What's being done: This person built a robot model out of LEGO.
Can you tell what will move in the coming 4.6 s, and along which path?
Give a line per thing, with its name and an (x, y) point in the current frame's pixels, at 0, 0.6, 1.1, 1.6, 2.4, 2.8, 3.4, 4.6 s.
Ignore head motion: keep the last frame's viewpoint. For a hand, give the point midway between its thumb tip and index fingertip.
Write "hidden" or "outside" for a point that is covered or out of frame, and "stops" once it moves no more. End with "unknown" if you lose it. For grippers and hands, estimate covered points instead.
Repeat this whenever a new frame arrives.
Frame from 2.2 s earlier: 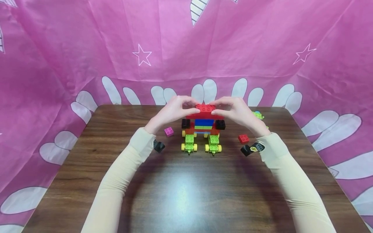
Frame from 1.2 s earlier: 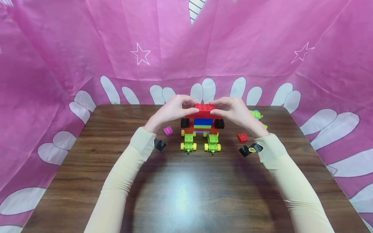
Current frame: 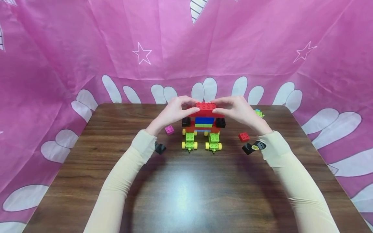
left hand: (204, 107) (203, 107) (203, 107) (197, 106) (165, 117) (155, 125) stops

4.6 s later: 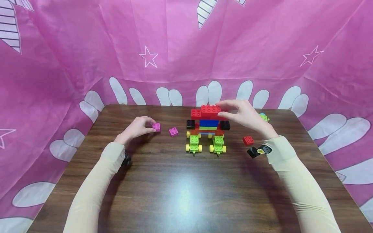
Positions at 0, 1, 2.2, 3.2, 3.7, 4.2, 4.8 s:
pink 2x2 building brick: (156, 127) (166, 118) (185, 106) (190, 108) stops
left hand: (158, 128) (168, 118) (187, 107) (192, 109) stops

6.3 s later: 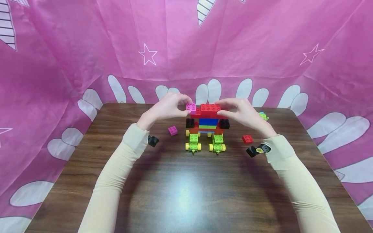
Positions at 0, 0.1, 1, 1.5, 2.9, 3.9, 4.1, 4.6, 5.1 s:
pink 2x2 building brick: (173, 130) (173, 130) (173, 130) (173, 130) (173, 130) (172, 131) (172, 130) (170, 117) (170, 105)
left hand: (194, 109) (194, 109) (195, 109) (195, 109) (173, 125) (175, 133) (174, 131) (172, 118) (173, 105)
right hand: (220, 108) (220, 108) (220, 109) (220, 109) (201, 106) (198, 109) stops

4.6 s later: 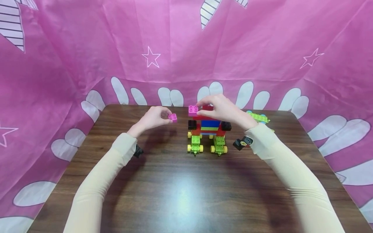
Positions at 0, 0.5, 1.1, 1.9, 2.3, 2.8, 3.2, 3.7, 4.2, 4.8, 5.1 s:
pink 2x2 building brick: (173, 118) (174, 106) (183, 103) (187, 106) stops
left hand: (175, 119) (176, 107) (184, 103) (189, 107) stops

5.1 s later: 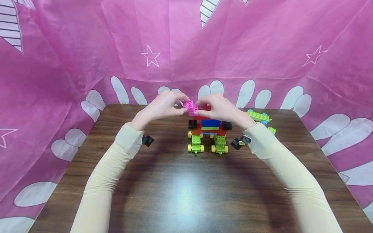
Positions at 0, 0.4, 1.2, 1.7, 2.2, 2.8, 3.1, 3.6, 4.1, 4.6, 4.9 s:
right hand: (198, 111) (198, 111) (199, 111) (199, 111) (199, 110) (199, 110) (199, 110) (199, 111) (199, 111) (209, 102) (224, 100)

